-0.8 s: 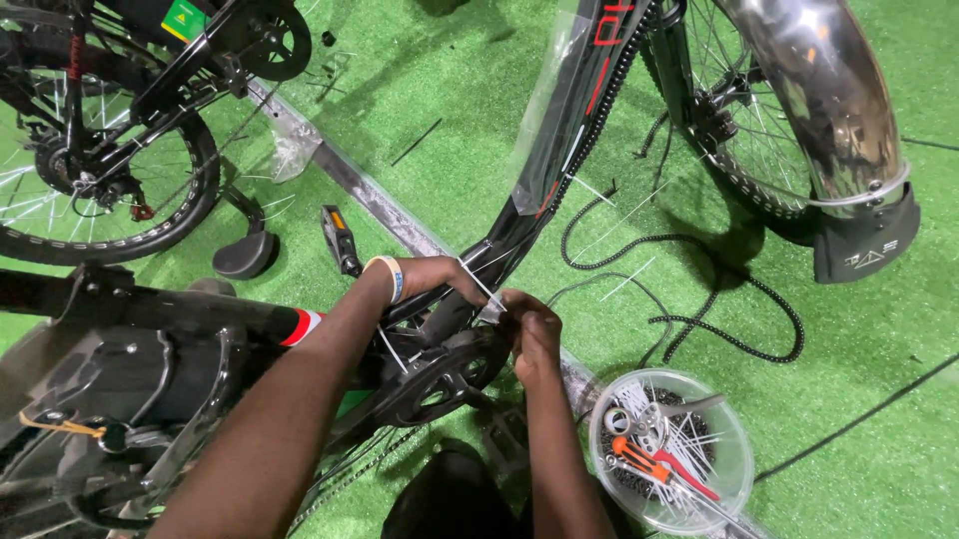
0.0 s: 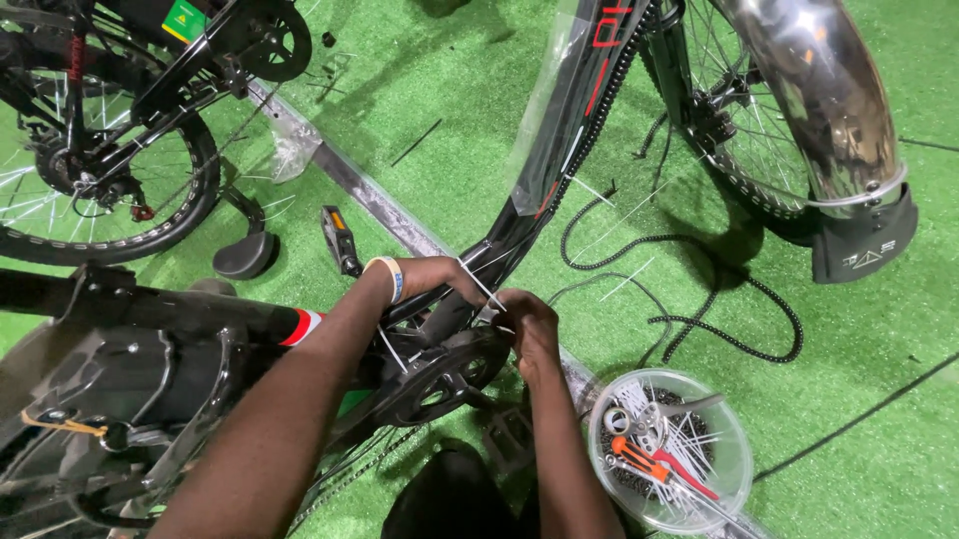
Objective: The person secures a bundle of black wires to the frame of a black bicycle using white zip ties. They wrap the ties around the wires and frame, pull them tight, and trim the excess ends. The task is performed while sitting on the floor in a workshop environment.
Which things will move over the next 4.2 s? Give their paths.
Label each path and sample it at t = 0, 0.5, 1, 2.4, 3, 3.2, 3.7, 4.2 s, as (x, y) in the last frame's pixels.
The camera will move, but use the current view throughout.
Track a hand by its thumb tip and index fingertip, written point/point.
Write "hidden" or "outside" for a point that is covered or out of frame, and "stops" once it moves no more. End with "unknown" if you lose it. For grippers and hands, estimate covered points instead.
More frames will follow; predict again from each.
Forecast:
right hand: (507, 295)/(505, 285) (532, 325)/(530, 315) (514, 289)/(510, 277) (522, 269)/(524, 261) (518, 311)/(525, 286) (504, 321)/(490, 308) (503, 293)/(506, 292) (498, 290)/(504, 294)

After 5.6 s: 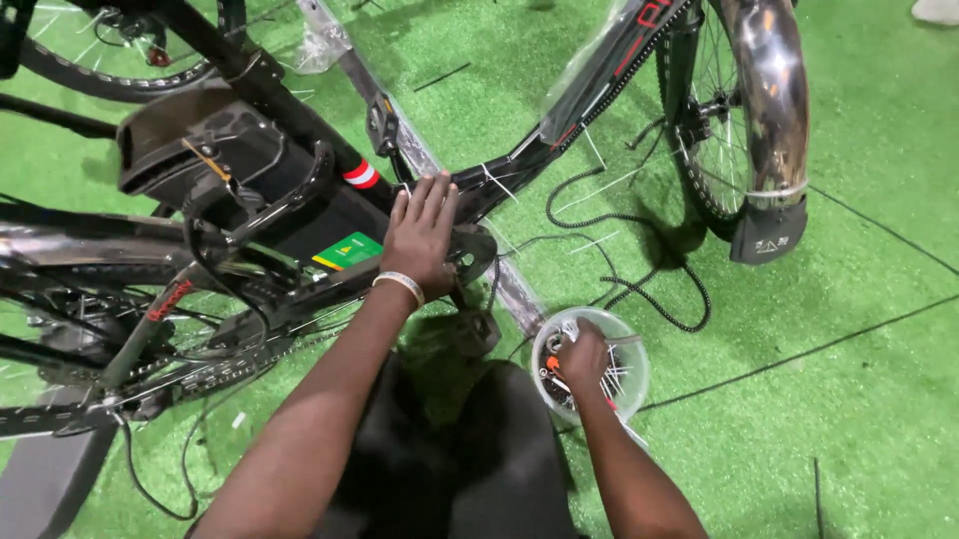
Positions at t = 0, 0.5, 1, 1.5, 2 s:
white zip tie: hidden hidden (608, 357) (502, 389) (481, 355)
left hand: (450, 267)/(452, 188) (478, 267)/(467, 186) (422, 304)/(414, 243) (351, 363)/(346, 327) (284, 376)/(279, 345)
right hand: (566, 340)/(577, 324) (575, 336)/(580, 337) (635, 343)/(639, 346) (556, 338)/(564, 336) (523, 315)/(527, 308)

